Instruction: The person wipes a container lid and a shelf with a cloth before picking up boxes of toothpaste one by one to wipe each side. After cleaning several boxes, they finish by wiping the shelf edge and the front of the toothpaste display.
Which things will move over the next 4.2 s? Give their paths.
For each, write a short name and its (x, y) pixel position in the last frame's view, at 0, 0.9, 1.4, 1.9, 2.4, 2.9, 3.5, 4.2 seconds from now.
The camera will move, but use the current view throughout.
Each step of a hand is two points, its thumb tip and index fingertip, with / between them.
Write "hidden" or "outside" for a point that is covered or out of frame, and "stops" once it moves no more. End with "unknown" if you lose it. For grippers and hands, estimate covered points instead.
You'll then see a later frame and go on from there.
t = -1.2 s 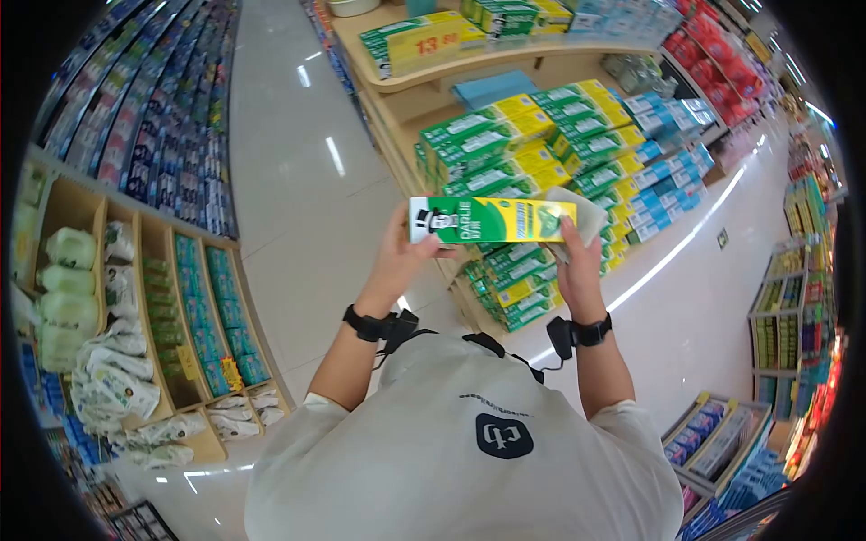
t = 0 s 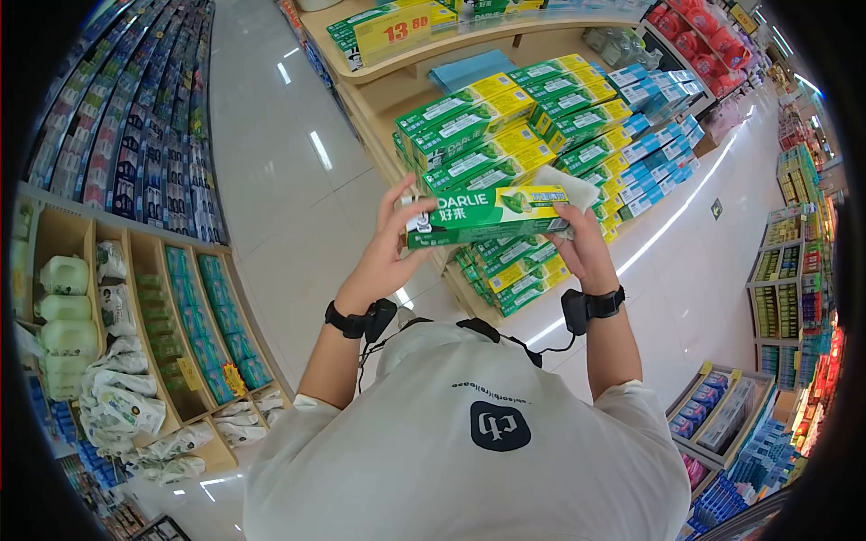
green and yellow Darlie toothpaste box: (487, 216) (480, 172) (476, 158) (482, 147) stops
white folded cloth: (568, 191) (571, 160) (559, 150) (542, 155) (540, 155) (544, 164) (556, 211) (542, 202)
left hand: (437, 258)/(437, 209) (440, 206)/(418, 179) (443, 190)/(420, 166) (454, 182)/(415, 165) (459, 177)/(423, 164) (444, 194)/(417, 181) (378, 264)/(380, 268) (363, 245)/(366, 246)
right hand: (559, 201)/(553, 183) (549, 164)/(557, 142) (543, 151)/(555, 147) (537, 161)/(544, 150) (535, 160)/(540, 146) (539, 173)/(543, 158) (561, 217)/(558, 205) (541, 210)/(547, 199)

